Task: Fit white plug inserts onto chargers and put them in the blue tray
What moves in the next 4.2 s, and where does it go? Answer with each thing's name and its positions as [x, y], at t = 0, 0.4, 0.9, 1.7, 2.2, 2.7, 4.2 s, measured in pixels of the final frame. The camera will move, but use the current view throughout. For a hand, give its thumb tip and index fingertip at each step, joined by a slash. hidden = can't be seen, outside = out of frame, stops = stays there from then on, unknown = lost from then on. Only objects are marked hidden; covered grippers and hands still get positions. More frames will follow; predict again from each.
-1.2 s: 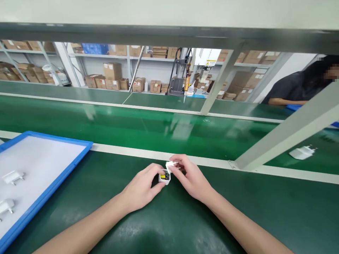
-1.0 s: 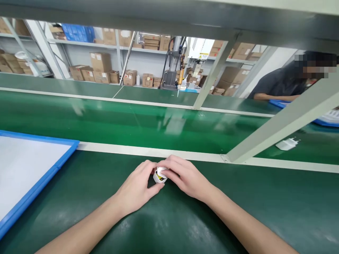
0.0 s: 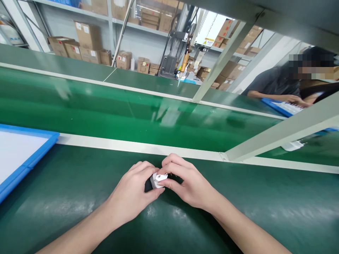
white two-pin plug insert: [161, 177] [159, 174] [156, 163] [156, 164] [163, 179] [165, 172] [159, 182]
left hand: [160, 186]/[162, 181] [159, 183]/[161, 174] [157, 178]/[153, 156] [159, 181]/[158, 161] [162, 193]/[160, 183] [162, 194]/[159, 183] [163, 191]/[157, 185]
right hand: [160, 180]/[159, 180] [158, 175]/[156, 174] [154, 187]/[150, 169] [158, 191]/[155, 165] [159, 179]/[163, 182] [163, 177]/[162, 169] [158, 187]/[167, 194]

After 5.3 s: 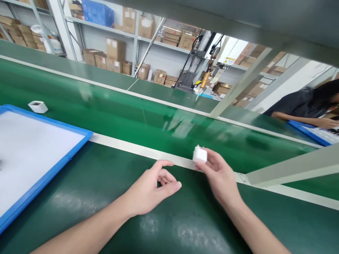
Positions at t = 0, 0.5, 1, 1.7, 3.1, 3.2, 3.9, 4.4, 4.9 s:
white charger body: [200, 156] [218, 145] [218, 145] hidden hidden hidden hidden hidden hidden
white two-pin plug insert: [199, 149] [218, 141] hidden hidden hidden hidden hidden hidden hidden
white charger body: [38, 107] [38, 107] [67, 110] [107, 114] [137, 228] [137, 228] [176, 198] [184, 198] [182, 199]
white two-pin plug insert: hidden outside hidden hidden [94, 174] [149, 204] [188, 183] [190, 189] [187, 194]
left hand: [182, 185]/[175, 166] [183, 175]/[177, 166] [84, 108]/[80, 102] [118, 120]/[116, 116] [107, 183]/[99, 173] [163, 206]/[148, 191] [182, 214]/[169, 189] [193, 214]/[179, 193] [190, 210]/[176, 196]
right hand: [198, 161]/[201, 150] [208, 152]/[215, 144] [199, 154]/[201, 143] [198, 159]/[199, 148] [182, 187]/[179, 169] [175, 209]/[170, 189] [186, 183]/[183, 179] [187, 186]/[188, 188] [187, 197]/[189, 203]

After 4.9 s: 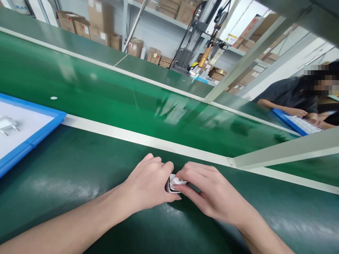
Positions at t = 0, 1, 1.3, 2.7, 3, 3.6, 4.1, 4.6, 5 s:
white charger body: [173, 185] [171, 185] [166, 183] hidden hidden hidden outside stops
white two-pin plug insert: [179, 181] [172, 176] [165, 171] hidden hidden hidden outside stops
white charger body: hidden hidden hidden [0, 72] [44, 105] [102, 149] [142, 179] [148, 177] [152, 176]
white two-pin plug insert: [7, 125] [7, 125] [7, 125] [7, 125] [7, 125] [7, 125] outside [96, 150] [190, 181]
left hand: [180, 195]/[166, 182] [186, 201]/[163, 180] [182, 206]/[166, 178] [46, 83]/[41, 73] [52, 82]/[45, 74] [168, 194]/[151, 179] [16, 123]/[12, 118] [200, 216]/[178, 188] [165, 206]/[159, 186]
right hand: [178, 184]/[180, 190] [178, 176]/[181, 166] [182, 213]/[177, 165] unknown

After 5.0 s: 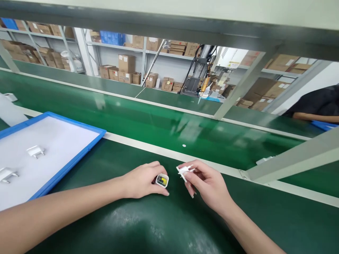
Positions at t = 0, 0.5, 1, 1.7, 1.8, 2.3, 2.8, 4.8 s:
white charger body: [162, 181] [181, 182] [180, 184] [181, 184] [181, 184] [179, 182] [179, 179] hidden
left hand: [169, 197]/[166, 184] [190, 193]/[177, 180] [189, 194]/[177, 184] [192, 196]/[179, 186] [193, 195]/[179, 186] [192, 194]/[179, 186] [192, 195]/[180, 186] [179, 156]/[176, 151]
right hand: [182, 170]/[179, 173] [188, 177]/[193, 185] [186, 179]/[193, 188] [192, 181]/[193, 191] [192, 183]/[193, 192] [188, 182]/[193, 190] [187, 180]/[193, 190] unknown

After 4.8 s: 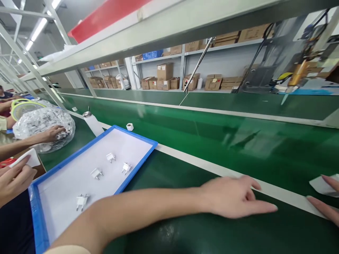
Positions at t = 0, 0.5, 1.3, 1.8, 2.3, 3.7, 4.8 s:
white charger body: [130, 127] [141, 130] [208, 230] [208, 230] [213, 235] [270, 246] [277, 243]
white two-pin plug insert: [126, 168] [126, 168] [126, 168] [166, 188] outside [280, 235] [276, 228]
left hand: [269, 200]/[256, 186] [146, 133]/[143, 128] [175, 182]/[161, 172] [174, 183]/[165, 182] outside/[242, 230] outside/[261, 241] outside/[261, 239]

